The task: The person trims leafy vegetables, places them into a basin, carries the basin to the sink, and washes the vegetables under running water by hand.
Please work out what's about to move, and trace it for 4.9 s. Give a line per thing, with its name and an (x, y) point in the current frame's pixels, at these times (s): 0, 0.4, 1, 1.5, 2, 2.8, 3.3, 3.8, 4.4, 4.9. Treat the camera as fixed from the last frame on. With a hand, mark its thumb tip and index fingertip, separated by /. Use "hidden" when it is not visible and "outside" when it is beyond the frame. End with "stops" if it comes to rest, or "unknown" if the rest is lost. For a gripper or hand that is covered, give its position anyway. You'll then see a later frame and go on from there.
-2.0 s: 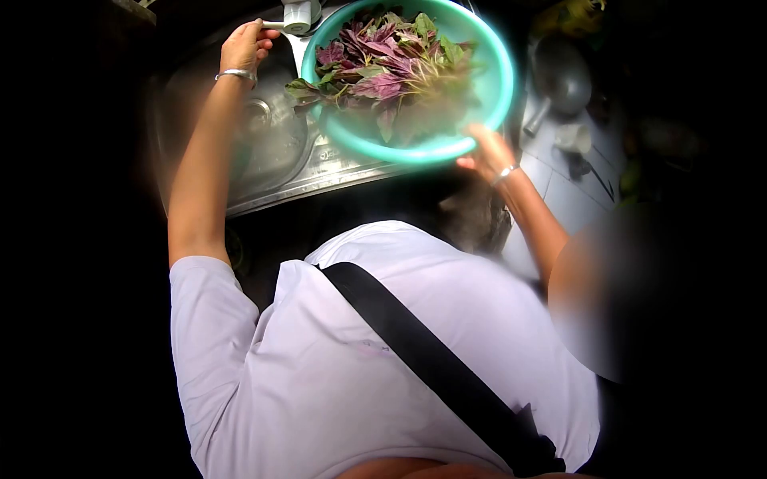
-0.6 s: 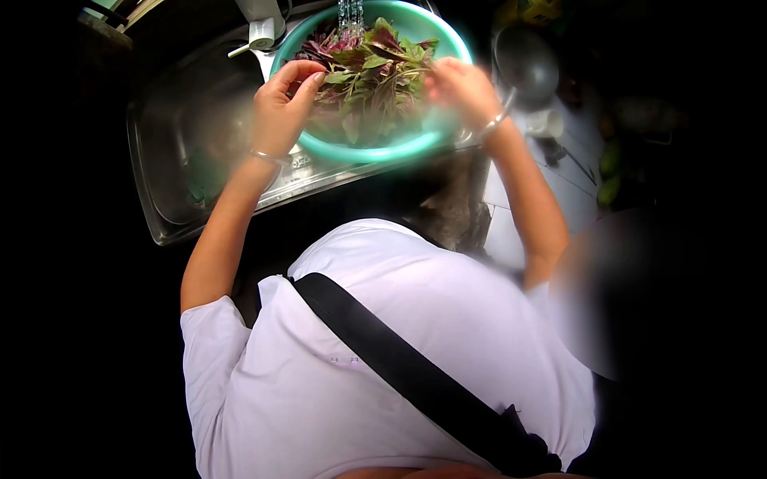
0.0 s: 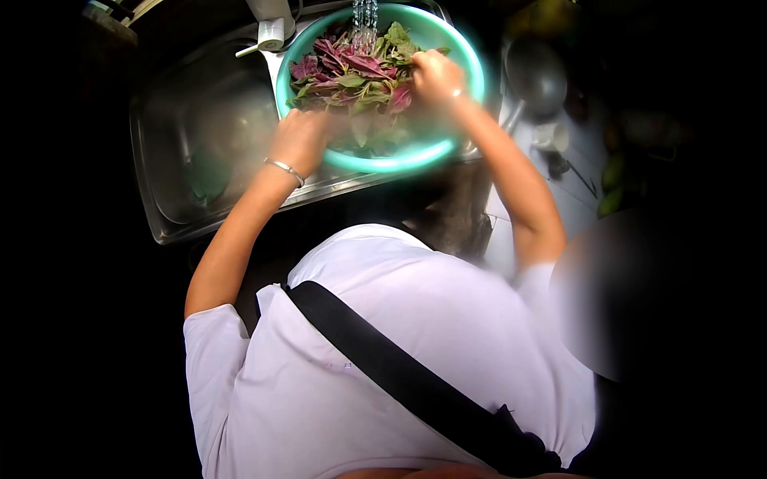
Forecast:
bunch of red and green leafy vegetables: (362, 79) (353, 67) (349, 75) (341, 84) (343, 76) (350, 76) (345, 74) (352, 74) stops
left hand: (329, 136)/(330, 123) (350, 128)/(357, 116) (245, 75)/(240, 43) (266, 100)/(250, 86) (262, 122)/(248, 105) (268, 140)/(262, 130) (270, 137)/(265, 121) (292, 128)/(295, 116) (350, 93)/(346, 86) (314, 84)/(320, 84)
right hand: (418, 71)/(416, 61) (390, 58)/(388, 37) (378, 97)/(368, 75) (343, 28)/(337, 28) (329, 115)/(314, 90) (381, 38)/(382, 26) (356, 73)/(352, 68) (401, 42)/(394, 40) (380, 59)/(371, 57) (398, 51)/(402, 31)

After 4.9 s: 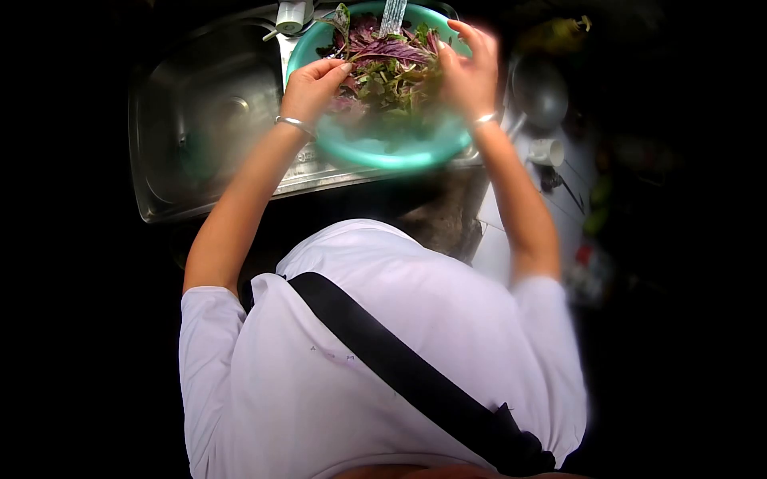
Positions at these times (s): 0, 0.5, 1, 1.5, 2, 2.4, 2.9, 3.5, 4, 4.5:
bunch of red and green leafy vegetables: (386, 67) (403, 58) (403, 58) (376, 60) (378, 59) (388, 68) (396, 75) (386, 62) (371, 65) (369, 60)
left hand: (349, 64)/(353, 66) (359, 85)/(358, 79) (362, 88)/(362, 84) (338, 97)/(341, 76) (381, 56)/(382, 48) (389, 69)/(389, 61) (387, 67)/(389, 69) (311, 93)/(292, 69) (307, 98)/(281, 79) (309, 93)/(283, 73)
right hand: (439, 47)/(447, 29) (374, 85)/(373, 79) (375, 86)/(376, 81) (405, 25)/(411, 24) (420, 36)/(414, 34) (419, 53)/(411, 50) (429, 60)/(421, 59) (357, 107)/(361, 60) (381, 40)/(379, 31) (362, 71)/(381, 34)

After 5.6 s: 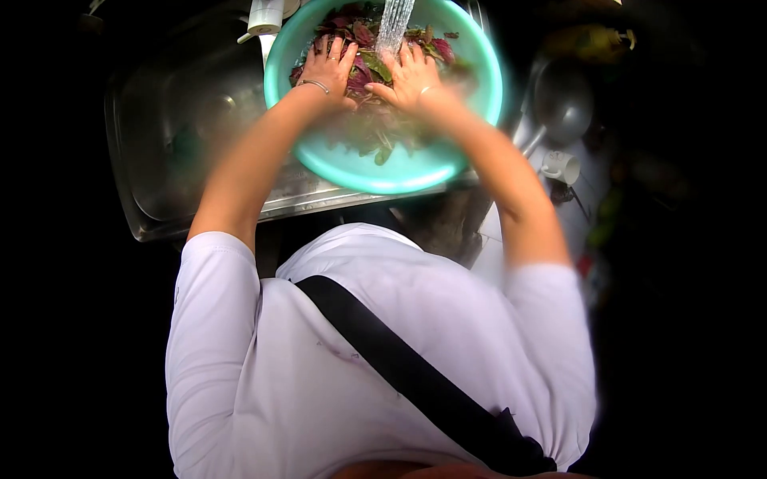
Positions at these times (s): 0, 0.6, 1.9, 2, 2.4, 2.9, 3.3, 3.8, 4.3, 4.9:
bunch of red and green leafy vegetables: (374, 74) (381, 78) (375, 94) stops
left hand: (352, 102)/(355, 43) (365, 92)/(368, 51) (194, 254)/(180, 226) (168, 258)/(153, 231) (131, 238)/(123, 216) (168, 173)/(162, 151) (244, 106)/(243, 62) (249, 36)/(249, 6) outside (381, 17)/(383, 25)
right hand: (371, 89)/(386, 49) (389, 79)/(403, 59) unknown

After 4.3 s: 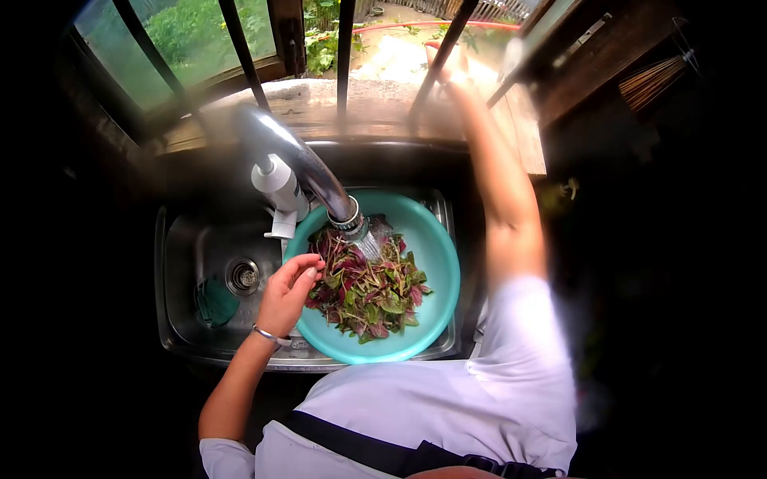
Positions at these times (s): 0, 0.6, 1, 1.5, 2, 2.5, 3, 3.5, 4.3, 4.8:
bunch of red and green leafy vegetables: (364, 283) (361, 286) (354, 284) (356, 281) (341, 302) (338, 317) (338, 317) (338, 317) (338, 317) (330, 302)
left hand: (312, 267)/(319, 256) (338, 270)/(340, 274) (283, 312)/(288, 311) (266, 323)/(270, 324) (262, 346)/(264, 347) (253, 351)/(256, 349) (230, 368)/(232, 367) (226, 363)/(229, 361) (203, 340)/(227, 330) (219, 345)/(218, 333)
right hand: (428, 46)/(430, 42) (361, 277)/(366, 255) (340, 313)/(336, 291) (311, 318)/(305, 291) (331, 296)/(334, 281) (253, 362)/(255, 355) (228, 378)/(233, 373) (222, 374)/(227, 373) (217, 360)/(215, 346) (327, 340)/(318, 315)

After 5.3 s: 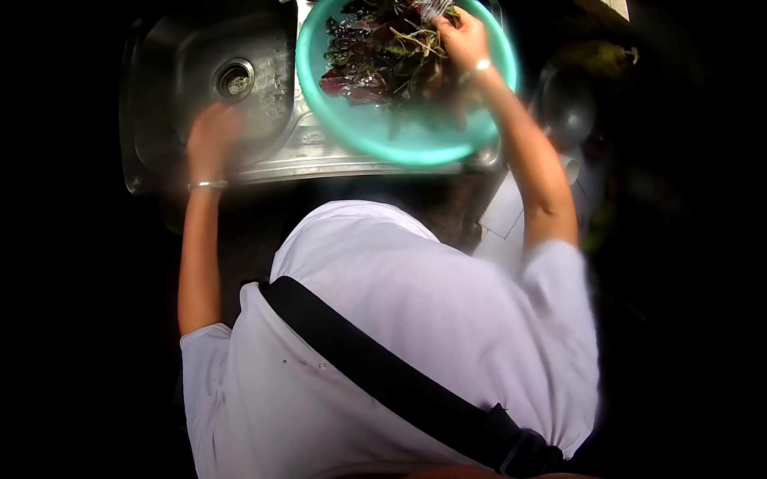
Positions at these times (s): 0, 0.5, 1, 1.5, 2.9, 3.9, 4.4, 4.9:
bunch of red and green leafy vegetables: (391, 54) (394, 53) (397, 51) (397, 53) (430, 36) (431, 43) (459, 39) (452, 36)
left hand: (218, 115)/(220, 106) (245, 87)/(242, 75) (254, 81)/(248, 71) (242, 91)/(240, 79) (425, 65)/(421, 11) (415, 20)/(427, 5) (429, 45)/(462, 18) (427, 20)/(433, 4)
right hand: (429, 16)/outside (394, 41)/(406, 15) (435, 34)/(451, 13) (414, 28)/(415, 10) (433, 37)/(446, 9) (449, 27)/(449, 7) (481, 62)/(485, 24) (504, 22)/(493, 6)

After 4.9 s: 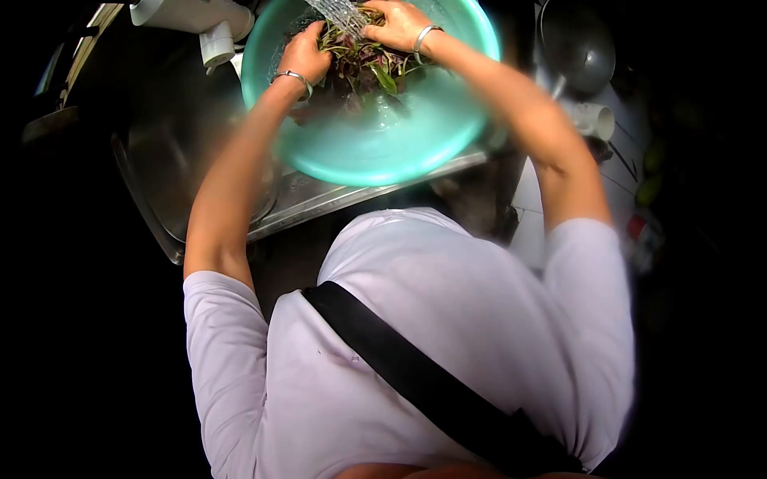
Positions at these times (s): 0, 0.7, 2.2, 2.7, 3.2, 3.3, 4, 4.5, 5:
bunch of red and green leafy vegetables: (355, 60) (354, 60) (353, 67) (356, 69) (343, 62) (339, 62) (298, 125) (292, 109) (286, 119)
left hand: (323, 52)/(323, 26) (348, 109)/(333, 44) (350, 102)/(331, 56) (352, 91)/(329, 53) (343, 107)/(326, 51) (340, 111)/(324, 55) (269, 206)/(263, 188) (263, 195)/(264, 178) (262, 209)/(264, 193)
right hand: (380, 24)/(355, 9) (375, 80)/(357, 26) (364, 78)/(351, 31) unknown

